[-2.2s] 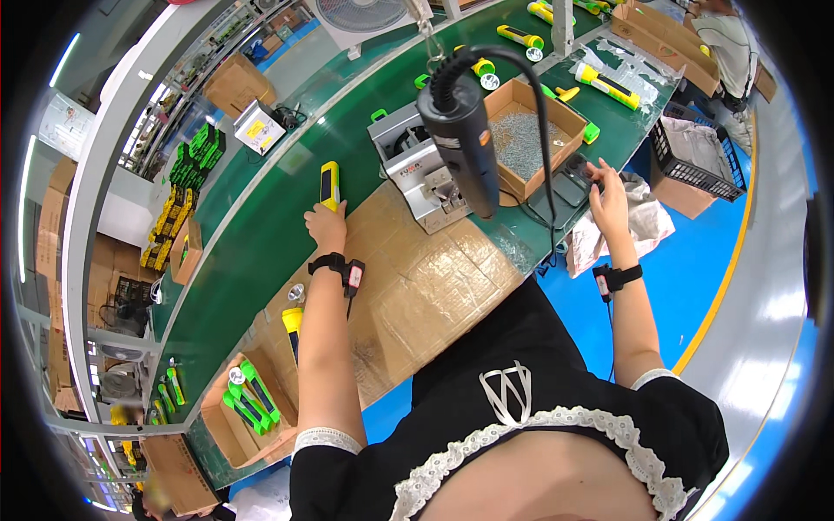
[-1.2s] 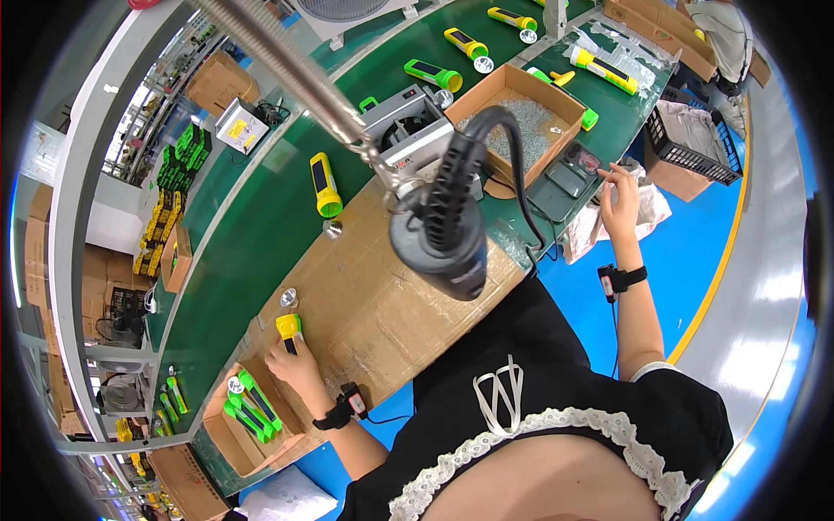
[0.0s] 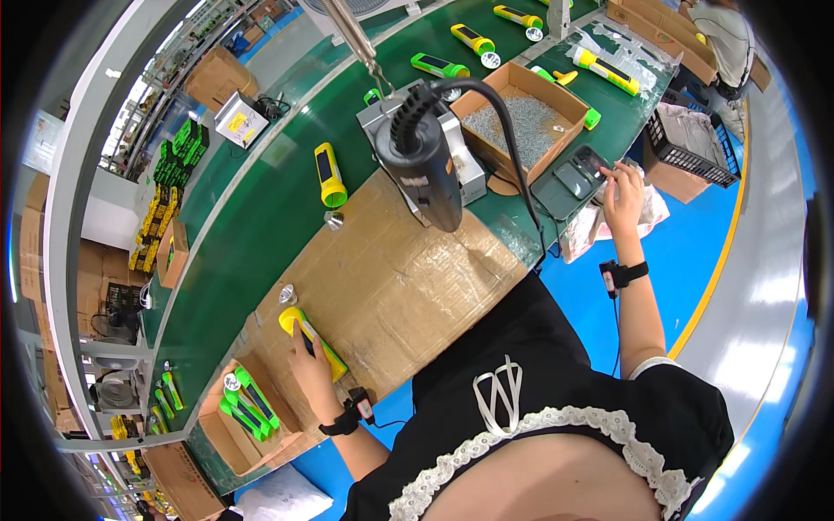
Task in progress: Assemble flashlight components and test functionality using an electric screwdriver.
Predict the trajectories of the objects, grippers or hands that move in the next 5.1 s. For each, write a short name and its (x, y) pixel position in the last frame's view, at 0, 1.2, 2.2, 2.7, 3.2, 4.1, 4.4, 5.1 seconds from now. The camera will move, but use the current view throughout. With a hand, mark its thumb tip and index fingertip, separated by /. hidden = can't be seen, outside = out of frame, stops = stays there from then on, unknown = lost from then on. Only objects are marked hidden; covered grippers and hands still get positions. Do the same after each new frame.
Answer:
right hand: (611, 179)/(609, 172) (596, 186)/(598, 171) (595, 180)/(599, 163) (608, 174)/(607, 158) (602, 182)/(600, 170) (598, 183)/(594, 166) (600, 178)/(595, 161) (601, 169)/(595, 154)

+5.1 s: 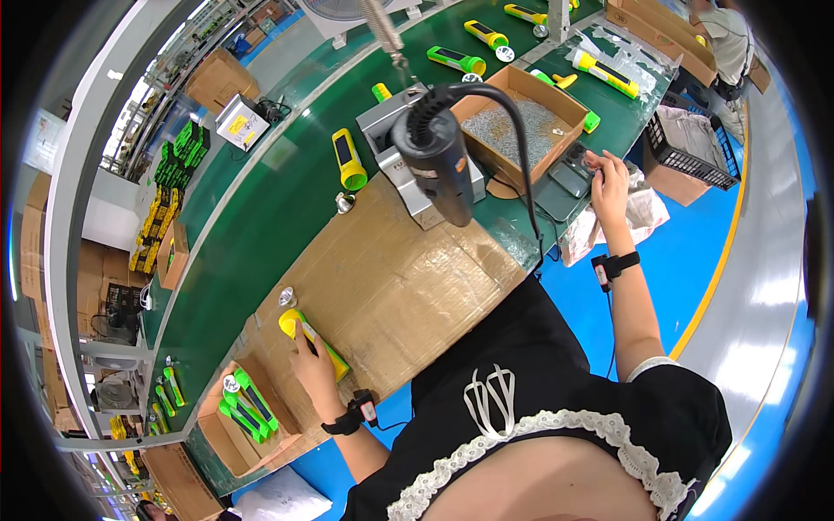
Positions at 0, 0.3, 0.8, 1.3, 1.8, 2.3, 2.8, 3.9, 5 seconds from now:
yellow and green flashlight: (315, 344) (334, 331) (373, 302) (380, 297) (390, 295) (391, 296) (393, 296) stops
black electric screwdriver: (435, 162) (435, 162) (435, 162) (435, 162) (557, 111) (525, 75) (513, 66) (491, 139) (514, 79)
left hand: (316, 340)/(296, 322) (324, 333)/(310, 314) (372, 318)/(345, 300) (364, 321)/(347, 300) (383, 315)/(364, 296) (387, 319)/(370, 301) (393, 318)/(377, 295) stops
right hand: (600, 173)/(594, 158) (605, 174)/(605, 160) (599, 189)/(601, 173) (597, 183)/(597, 162) (480, 193)/(500, 146) (415, 130)/(417, 87) (416, 124)/(417, 87) (388, 227)/(382, 197) (423, 142)/(420, 97)

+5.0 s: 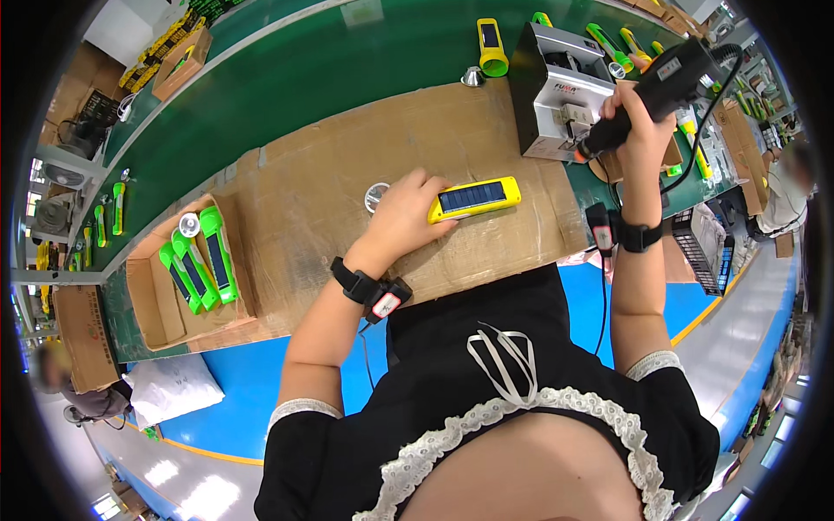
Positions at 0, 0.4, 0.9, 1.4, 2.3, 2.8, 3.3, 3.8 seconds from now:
black electric screwdriver: (649, 99) (637, 186) (615, 179) (663, 167) (628, 164) (541, 136) (482, 93) (690, 150)
left hand: (453, 222)/(449, 187) (455, 222)/(453, 189) (469, 222)/(462, 194) (462, 220)/(456, 184) (453, 214)/(455, 168) (454, 219)/(455, 167) (457, 214)/(443, 152) (450, 218)/(445, 161)
right hand: (621, 92)/(633, 62) (598, 174)/(625, 133) (576, 174)/(598, 144) (626, 150)/(648, 116) (581, 155)/(599, 104) (482, 141)/(500, 96) (435, 129)/(436, 96) (657, 113)/(693, 99)

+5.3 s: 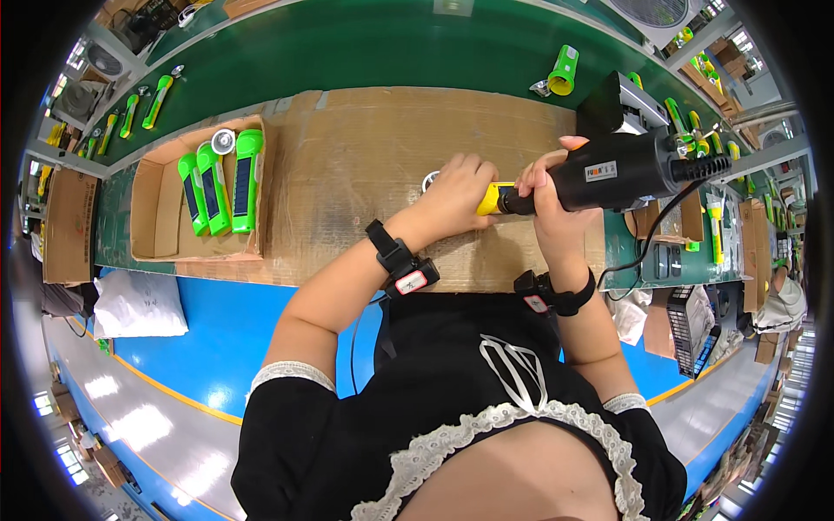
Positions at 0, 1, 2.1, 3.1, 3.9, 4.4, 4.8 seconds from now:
yellow and green flashlight: (494, 199) (515, 87) (550, 53) stops
black electric screwdriver: (602, 175) (728, 280) (702, 225) stops
left hand: (491, 218)/(493, 181) (509, 120)/(491, 87) (529, 446)/(560, 440) (524, 423)/(514, 392) (510, 426)/(513, 394) (531, 384)/(515, 368) (537, 354)/(519, 343)
right hand: (530, 174)/(561, 138) (616, 252)/(679, 249) (530, 296)/(536, 302) (547, 289)/(553, 290) (558, 288)/(560, 275) (560, 294)/(561, 292) (559, 298)/(560, 299)

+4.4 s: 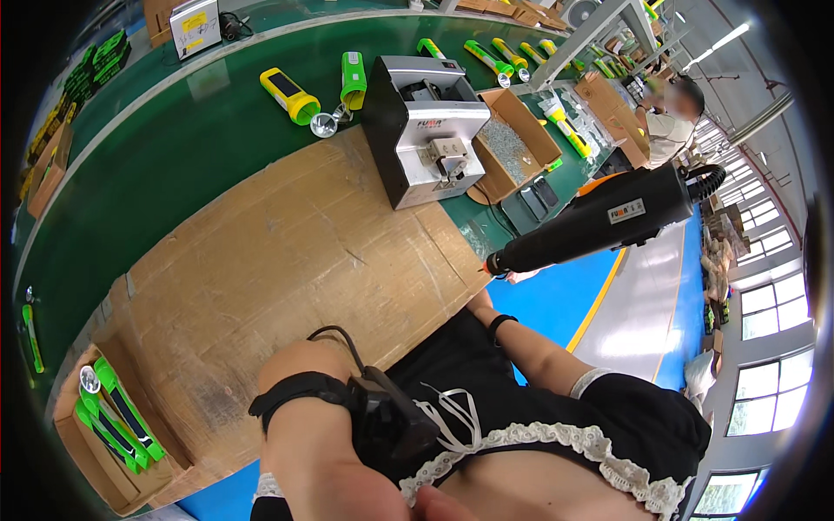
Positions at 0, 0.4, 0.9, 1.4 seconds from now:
left hand: outside/(432, 518) (437, 518)/(417, 505) outside/(419, 504) outside/(401, 504)

